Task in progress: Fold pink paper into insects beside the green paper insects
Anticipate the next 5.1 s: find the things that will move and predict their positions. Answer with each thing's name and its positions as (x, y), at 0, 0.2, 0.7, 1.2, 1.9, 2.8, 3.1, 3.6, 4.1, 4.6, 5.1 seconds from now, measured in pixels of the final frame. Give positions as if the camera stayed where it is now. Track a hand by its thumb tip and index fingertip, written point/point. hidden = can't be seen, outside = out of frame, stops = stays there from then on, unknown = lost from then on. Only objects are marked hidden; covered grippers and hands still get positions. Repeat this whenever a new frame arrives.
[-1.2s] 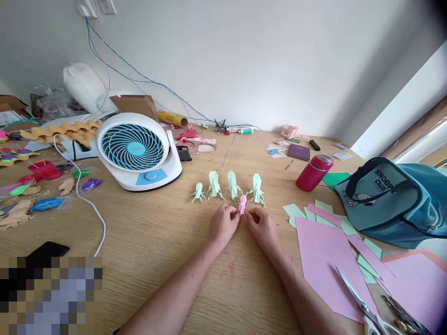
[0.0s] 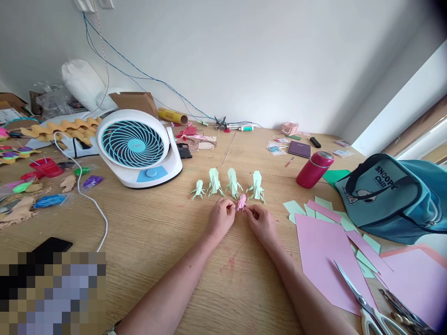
small pink paper sheet: (330, 260) (330, 260) (330, 260) (330, 260) (330, 260) (330, 260) (330, 260) (330, 260) (330, 260) (333, 261) (332, 272)
white-handled scissors: (366, 308) (366, 308) (366, 308) (366, 308) (366, 308) (366, 308) (366, 308) (366, 308) (366, 308) (367, 307) (391, 314)
left hand: (231, 207)/(234, 210) (231, 206)/(233, 210) (230, 208)/(232, 211) (231, 213)/(233, 217) (235, 248)/(242, 246) (237, 269)/(246, 250) (238, 269)/(247, 253) (249, 279)/(255, 273) (275, 302)/(292, 308) (336, 307)/(325, 276) (306, 305)/(330, 292)
right hand: (244, 209)/(246, 213) (245, 209)/(246, 206) (245, 213)/(247, 206) (243, 228)/(244, 219) (241, 247)/(242, 236) (246, 299)/(249, 264) (260, 326)/(244, 312) outside outside/(377, 311) outside/(377, 318) outside/(408, 332)

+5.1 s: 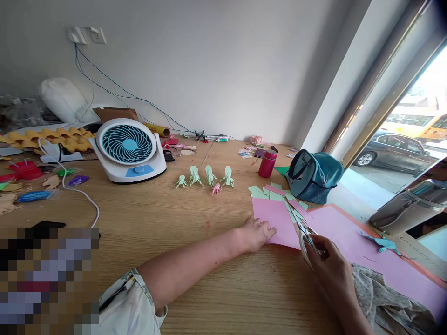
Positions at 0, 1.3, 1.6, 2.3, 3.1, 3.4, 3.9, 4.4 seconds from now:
small pink paper sheet: (276, 222) (258, 263) (262, 292) (235, 276) (205, 257) (203, 263) (208, 252) (226, 240)
white-handled scissors: (305, 234) (315, 246) stops
left hand: (259, 244)/(273, 233) (244, 333)/(251, 272) outside/(248, 285) (231, 282)/(231, 232) (182, 251)/(191, 243) (186, 246)/(192, 242) (193, 229)/(196, 226) (209, 225)/(213, 222)
right hand: (307, 243)/(309, 239) (277, 310)/(272, 269) outside/(273, 314) unknown

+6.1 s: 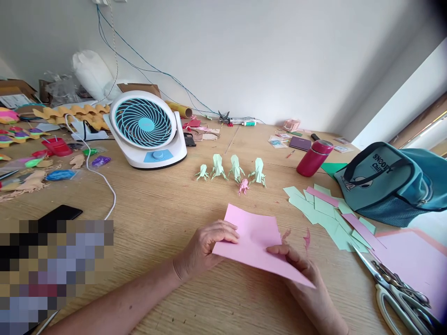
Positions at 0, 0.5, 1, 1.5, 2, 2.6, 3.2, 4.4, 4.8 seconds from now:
small pink paper sheet: (256, 244) (259, 233) (257, 234) (259, 242) (255, 247) (256, 250) (255, 249) (256, 251) (259, 250)
left hand: (238, 256)/(242, 247) (237, 245)/(237, 230) (233, 237)/(234, 230) (238, 247)/(238, 246) (232, 234)/(230, 240) (233, 236)/(224, 247) (233, 236)/(232, 220) (234, 234)/(227, 242) (230, 222)/(227, 234)
right hand: (273, 265)/(269, 253) (280, 257)/(271, 243) (272, 265)/(261, 253) (278, 257)/(269, 252) (274, 258)/(264, 252) (278, 254)/(269, 250) (282, 248)/(283, 232) (285, 250)/(274, 240) (286, 249)/(276, 241)

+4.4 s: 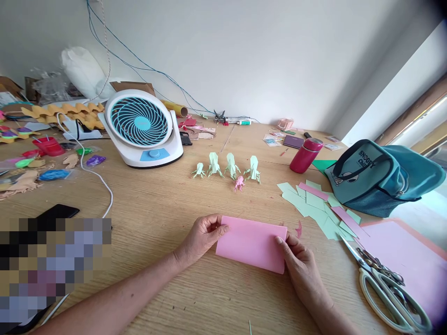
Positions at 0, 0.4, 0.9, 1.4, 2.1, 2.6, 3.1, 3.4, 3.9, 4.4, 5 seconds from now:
small pink paper sheet: (251, 244) (254, 243) (272, 223) (271, 223) (273, 226) (277, 226) (244, 253) (248, 269) stops
left hand: (230, 226)/(223, 235) (226, 215)/(223, 227) (246, 184)/(238, 177) (236, 182)/(236, 178) (224, 181)/(227, 173) (225, 181)/(228, 173) (224, 180)/(227, 174) (228, 181)/(231, 177) (229, 184)/(233, 181) (231, 185)/(235, 183) (233, 185)/(236, 185)
right hand: (277, 239)/(267, 231) (278, 238)/(269, 233) (300, 224)/(291, 222) (300, 223)/(290, 220) (297, 225)/(290, 224) (300, 224)/(291, 218) (270, 237)/(270, 226) (252, 197)/(249, 196) (237, 185)/(235, 185) stops

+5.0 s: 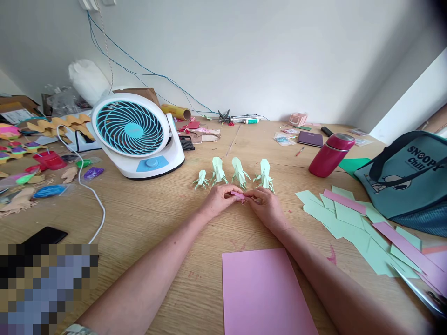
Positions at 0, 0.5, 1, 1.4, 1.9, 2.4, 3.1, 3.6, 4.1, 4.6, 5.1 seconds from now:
small pink paper sheet: (263, 294) (263, 294) (263, 294) (263, 294) (263, 294) (263, 294) (254, 290) (263, 315) (260, 328) (264, 241) (264, 249)
left hand: (241, 197)/(245, 197) (236, 196)/(240, 190) (232, 193)/(238, 190) (231, 192)/(239, 186) (232, 193)/(236, 184) (229, 206)/(234, 202) outside outside unknown
right hand: (246, 197)/(242, 197) (250, 196)/(246, 195) (256, 195)/(250, 194) (254, 195)/(250, 194) (267, 192)/(262, 192) outside outside/(283, 330) outside outside outside outside/(277, 308)

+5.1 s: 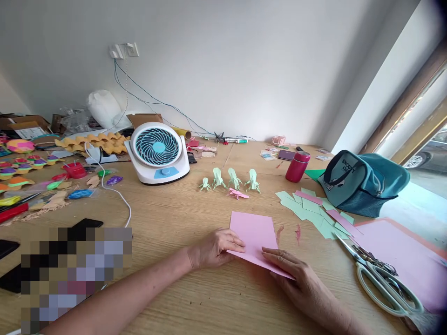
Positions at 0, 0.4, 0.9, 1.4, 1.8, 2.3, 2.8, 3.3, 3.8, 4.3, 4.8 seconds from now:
small pink paper sheet: (256, 243) (253, 260) (252, 260) (257, 254) (260, 255) (255, 258) (253, 263) (251, 261) (250, 261) stops
left hand: (241, 259)/(250, 256) (237, 265)/(248, 265) (237, 252)/(240, 261) (236, 242)/(219, 248) (234, 238)/(228, 245) (234, 242)/(233, 216) (234, 241)/(237, 237) (234, 243)/(238, 237) (234, 241)/(238, 236) (235, 241)/(238, 239) (236, 240)/(238, 235)
right hand: (275, 271)/(260, 252) (273, 276)/(258, 262) (275, 266)/(263, 262) (278, 258)/(282, 272) (279, 252)/(279, 257) (280, 251)/(278, 231) (278, 252)/(270, 246) (277, 254)/(268, 247) (276, 258)/(267, 246) stops

